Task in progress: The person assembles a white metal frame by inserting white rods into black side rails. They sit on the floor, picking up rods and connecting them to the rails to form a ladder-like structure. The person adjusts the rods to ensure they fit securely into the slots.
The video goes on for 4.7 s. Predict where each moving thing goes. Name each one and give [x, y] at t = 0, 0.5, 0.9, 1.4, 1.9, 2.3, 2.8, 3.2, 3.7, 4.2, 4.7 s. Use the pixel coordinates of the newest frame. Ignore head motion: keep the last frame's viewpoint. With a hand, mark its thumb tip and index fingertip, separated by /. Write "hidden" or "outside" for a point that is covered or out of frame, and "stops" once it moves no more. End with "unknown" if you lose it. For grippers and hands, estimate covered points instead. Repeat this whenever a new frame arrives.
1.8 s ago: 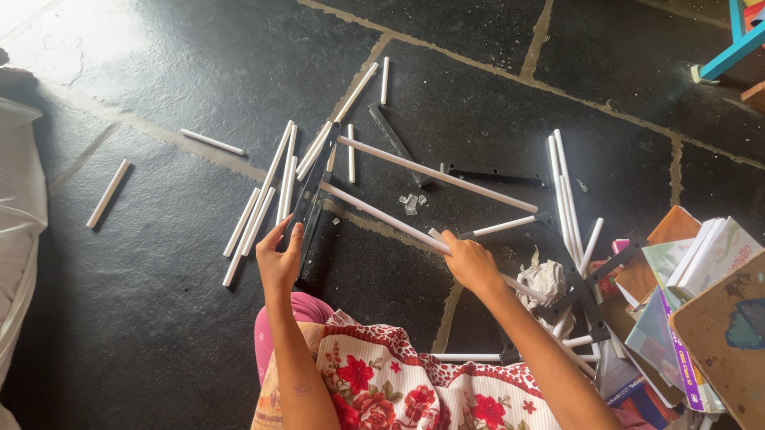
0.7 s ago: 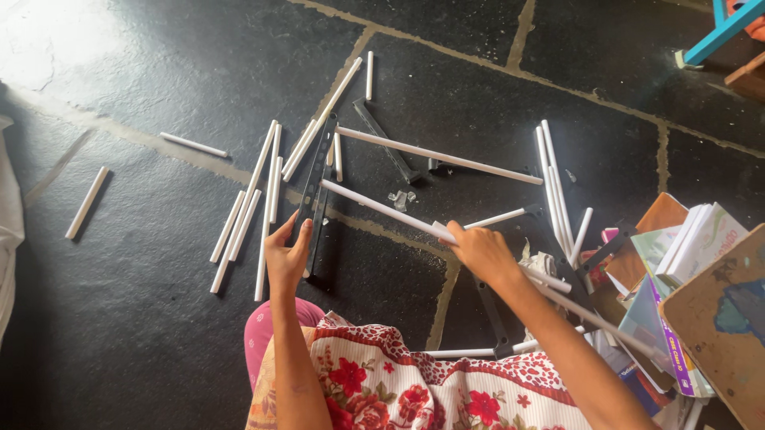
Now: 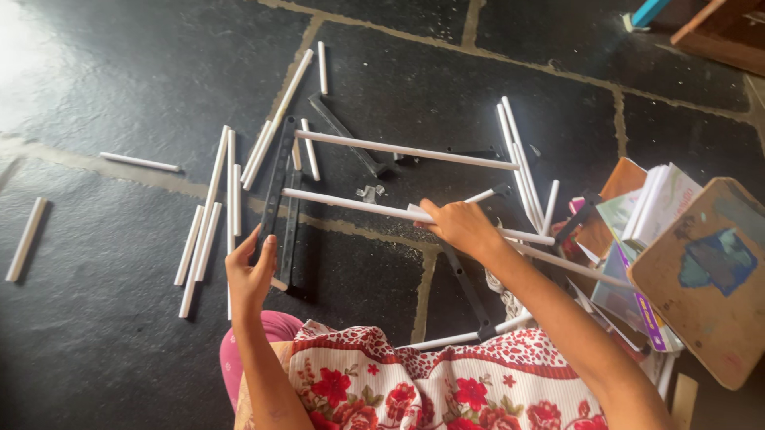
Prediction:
black slotted side rail: [276, 186] [274, 183] [334, 181] [367, 175] [362, 177] [368, 184] [312, 181] [315, 182] [326, 182] [323, 180] [317, 180]
long white rod: [406, 150] [402, 146] [465, 142] [483, 159] [489, 163] [491, 169] [443, 143] [420, 141] [434, 147] [433, 144] [434, 139]
long white rod: [417, 216] [415, 215] [471, 226] [487, 228] [487, 229] [488, 232] [436, 208] [426, 202] stops
long white rod: [526, 250] [523, 248] [558, 267] [570, 260] [572, 263] [567, 262] [608, 190] [627, 221] [468, 249] [454, 250] [435, 265]
left hand: [273, 237]/[266, 221] [278, 231]/[259, 208] [335, 226]/[321, 201] [369, 220]/[352, 190] [359, 221]/[348, 194] [361, 223]/[351, 194] [316, 223]/[301, 199] [322, 220]/[308, 200] [317, 216]/[324, 204] [313, 216]/[322, 204] [305, 216]/[318, 206]
right hand: [414, 227]/[430, 212] [412, 228]/[426, 210] [464, 237]/[481, 224] [484, 244]/[476, 214] [478, 239]/[465, 215] [465, 226]/[454, 216] [624, 123]/[617, 124] [566, 187]/[554, 175] [350, 255]/[339, 240] [350, 255]/[341, 240] [340, 257]/[333, 243]

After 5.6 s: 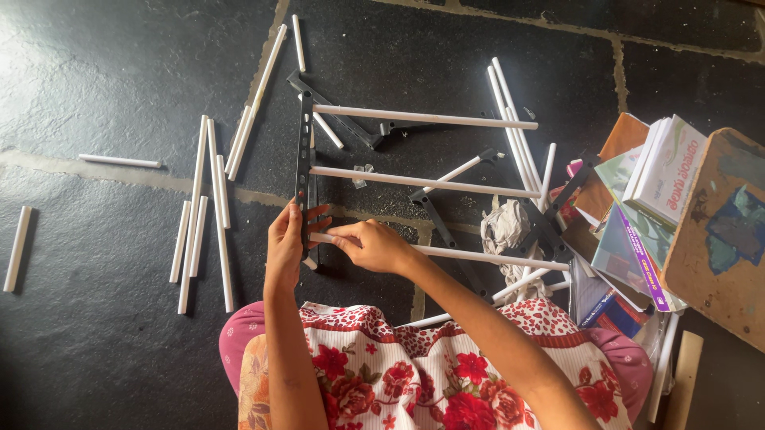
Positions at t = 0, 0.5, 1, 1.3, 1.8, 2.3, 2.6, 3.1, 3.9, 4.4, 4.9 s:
black slotted side rail: [302, 167] [308, 168] [303, 166] [303, 166] [303, 165] [269, 169] [266, 167] [280, 170] [274, 171] [261, 177] [261, 179]
long white rod: [426, 117] [429, 124] [433, 114] [429, 115] [429, 116] [388, 89] [390, 87] [405, 104] [403, 98] [388, 111] [387, 114]
long white rod: [424, 183] [426, 188] [432, 182] [427, 183] [424, 183] [394, 158] [395, 159] [407, 169] [406, 162] [389, 174] [388, 173]
long white rod: [439, 252] [460, 227] [446, 253] [448, 243] [440, 248] [416, 214] [412, 218] [417, 233] [409, 231] [390, 238] [390, 242]
black side rail frame with short white rods: [490, 229] [490, 229] [490, 229] [490, 229] [490, 229] [490, 229] [482, 230] [523, 175] [522, 170] [555, 171] [548, 174]
left hand: [293, 205]/[307, 192] [296, 207]/[309, 194] [295, 207]/[307, 193] [295, 208]/[308, 195] [295, 206]/[306, 193] [266, 206]/[285, 210] [258, 208]/[276, 210] [271, 207]/[287, 211] [482, 164]/[482, 140] [461, 173]/[465, 169] [463, 174]/[465, 168]
right hand: [334, 242]/[329, 233] [330, 241]/[325, 236] [325, 241]/[319, 240] [325, 240]/[319, 242] [318, 237]/[315, 246] [567, 222]/[577, 218] [528, 244]/[543, 252] [513, 226]/[511, 229] [510, 226]/[515, 221] [530, 223]/[538, 213] [515, 242]/[533, 211]

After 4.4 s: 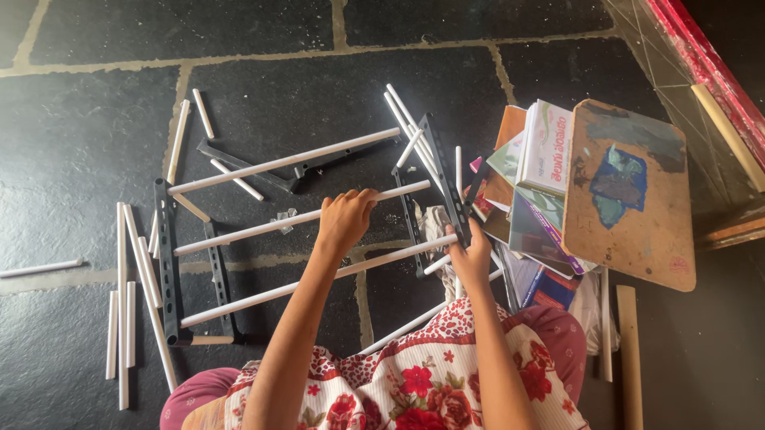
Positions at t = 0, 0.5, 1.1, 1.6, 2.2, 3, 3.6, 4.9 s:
black slotted side rail: [167, 257] [169, 258] [163, 261] [157, 260] [158, 260] [153, 252] [151, 251] [146, 254]
long white rod: [302, 219] [303, 218] [297, 223] [291, 219] [288, 231] [283, 225] stops
long white rod: [319, 279] [321, 283] [314, 286] [308, 283] [307, 284] [302, 279] [299, 280] [290, 287]
black side rail frame with short white rods: [445, 179] [441, 183] [434, 183] [434, 183] [432, 185] [423, 185] [422, 188] [415, 193]
left hand: [371, 200]/[374, 195] [373, 200]/[375, 194] [374, 211]/[378, 209] [398, 230]/[371, 210] [414, 250]/[392, 249] [414, 252]/[396, 255] [411, 253]/[394, 254] [387, 200]/[382, 203]
right hand: [448, 229]/[453, 218] [440, 250]/[448, 217] [445, 250]/[445, 217] [440, 248]/[444, 215] [439, 247]/[441, 214] [431, 245]/[435, 214] [424, 246]/[437, 216] [431, 241]/[432, 220]

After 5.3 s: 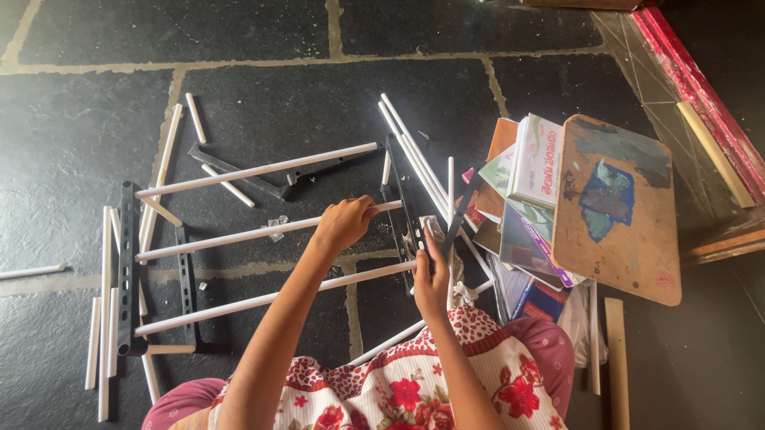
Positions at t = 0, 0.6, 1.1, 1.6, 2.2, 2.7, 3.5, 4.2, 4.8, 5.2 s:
long white rod: [257, 171] [252, 171] [254, 172] [254, 171] [278, 180] [275, 183] [279, 186] [276, 191] [275, 187] [284, 185]
long white rod: [269, 231] [267, 231] [264, 231] [263, 229] [277, 241] [273, 248] [275, 248] [272, 254] [269, 251] [288, 245]
long white rod: [276, 297] [275, 299] [269, 300] [265, 299] [276, 313] [267, 322] [271, 321] [265, 331] [260, 325] [289, 318]
black side rail frame with short white rods: [408, 203] [404, 202] [404, 202] [401, 205] [418, 234] [417, 242] [419, 242] [419, 250] [411, 250] [426, 240]
left hand: [375, 208]/[370, 210] [372, 207]/[368, 210] [372, 210]/[367, 210] [377, 209]/[373, 211] [397, 232]/[391, 229] [384, 184]/[380, 162] [383, 185]/[386, 179] [386, 190]/[387, 184] [243, 198]/[232, 164] [121, 281]/[130, 263]
right hand: [420, 253]/[425, 228] [418, 254]/[423, 229] [415, 257]/[420, 232] [410, 258]/[415, 233] [422, 231]/[422, 217] [418, 243]/[417, 226] [402, 198]/[417, 183] [403, 200]/[419, 190] [413, 216]/[425, 199] [425, 237]/[430, 214]

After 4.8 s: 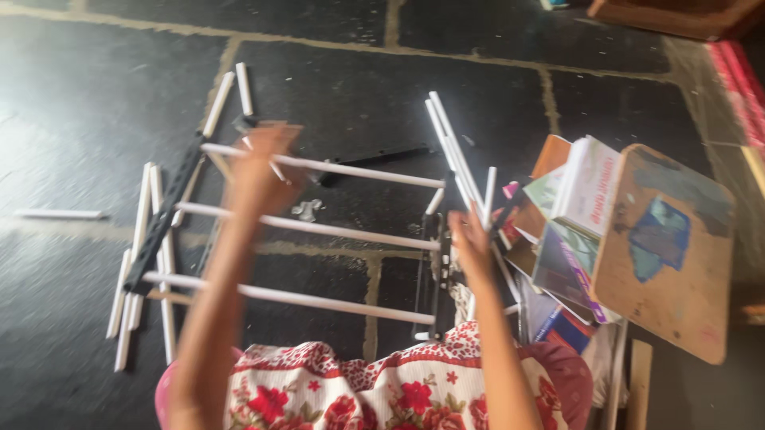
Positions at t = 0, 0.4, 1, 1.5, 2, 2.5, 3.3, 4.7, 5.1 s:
black slotted side rail: [167, 210] [181, 218] [205, 242] [205, 242] [211, 240] [208, 236] [220, 225] [206, 261] [202, 260]
long white rod: [323, 166] [336, 166] [350, 174] [350, 174] [353, 174] [350, 171] [354, 161] [348, 179] [352, 176]
long white rod: [307, 227] [329, 225] [351, 236] [351, 236] [355, 234] [351, 230] [357, 223] [353, 249] [350, 246]
long white rod: [288, 297] [318, 296] [352, 307] [352, 307] [357, 304] [353, 299] [358, 289] [360, 322] [353, 322]
black side rail frame with short white rods: [446, 251] [464, 244] [490, 239] [490, 239] [490, 239] [485, 238] [492, 233] [488, 242] [480, 236]
left hand: [293, 172]/[289, 137] [169, 232]/[177, 216] [82, 237]/[116, 213] [138, 198]/[170, 187] [175, 199]/[200, 196] [176, 199]/[197, 200] [181, 240]/[202, 232] [263, 174]/[258, 168] [265, 197]/[264, 184]
right hand: [455, 218]/[467, 202] [465, 241]/[471, 219] [547, 213]/[530, 201] [557, 197]/[531, 190] [536, 191]/[510, 183] [535, 201]/[504, 196] [523, 242]/[506, 228] [473, 173]/[473, 166] [474, 166]/[467, 165]

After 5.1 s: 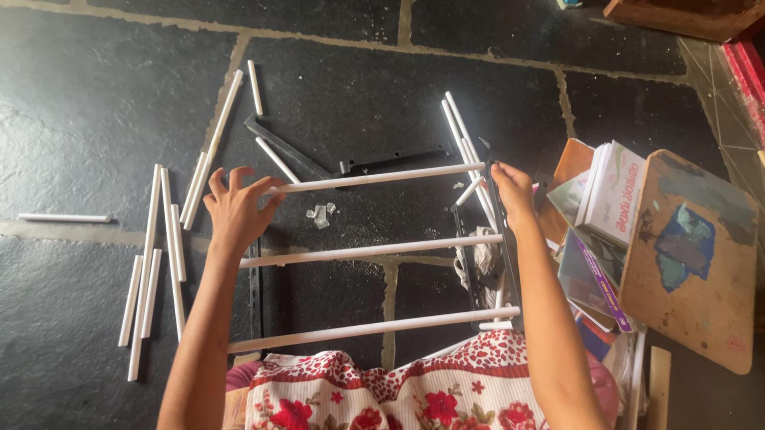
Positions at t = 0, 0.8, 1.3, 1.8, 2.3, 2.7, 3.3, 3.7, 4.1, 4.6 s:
long white rod: [373, 178] [357, 184] [371, 184] [376, 187] [379, 186] [379, 186] [376, 184] [377, 184] [379, 188] [372, 179]
long white rod: [371, 251] [367, 255] [386, 254] [387, 258] [388, 260] [390, 258] [381, 254] [386, 254] [388, 255] [382, 250]
long white rod: [374, 328] [366, 333] [401, 332] [400, 337] [401, 339] [402, 338] [393, 333] [399, 334] [402, 332] [393, 329]
black side rail frame with short white rods: [506, 241] [505, 245] [517, 243] [518, 248] [519, 250] [522, 249] [517, 243] stops
left hand: [281, 199]/[280, 186] [237, 174]/[226, 155] [223, 188]/[235, 182] [227, 188]/[241, 185] [228, 191]/[240, 187] [230, 189]/[241, 186] [249, 190]/[253, 187] [229, 184]/[243, 180] [232, 185]/[245, 180] [252, 195]/[256, 190]
right hand: [493, 167]/[485, 165] [403, 180]/[405, 154] [247, 201]/[272, 198] [247, 199]/[283, 211] [251, 208]/[283, 203] [258, 203]/[293, 208] [254, 196]/[278, 198] [252, 199]/[284, 201] [250, 198]/[284, 210] [278, 191]/[280, 171]

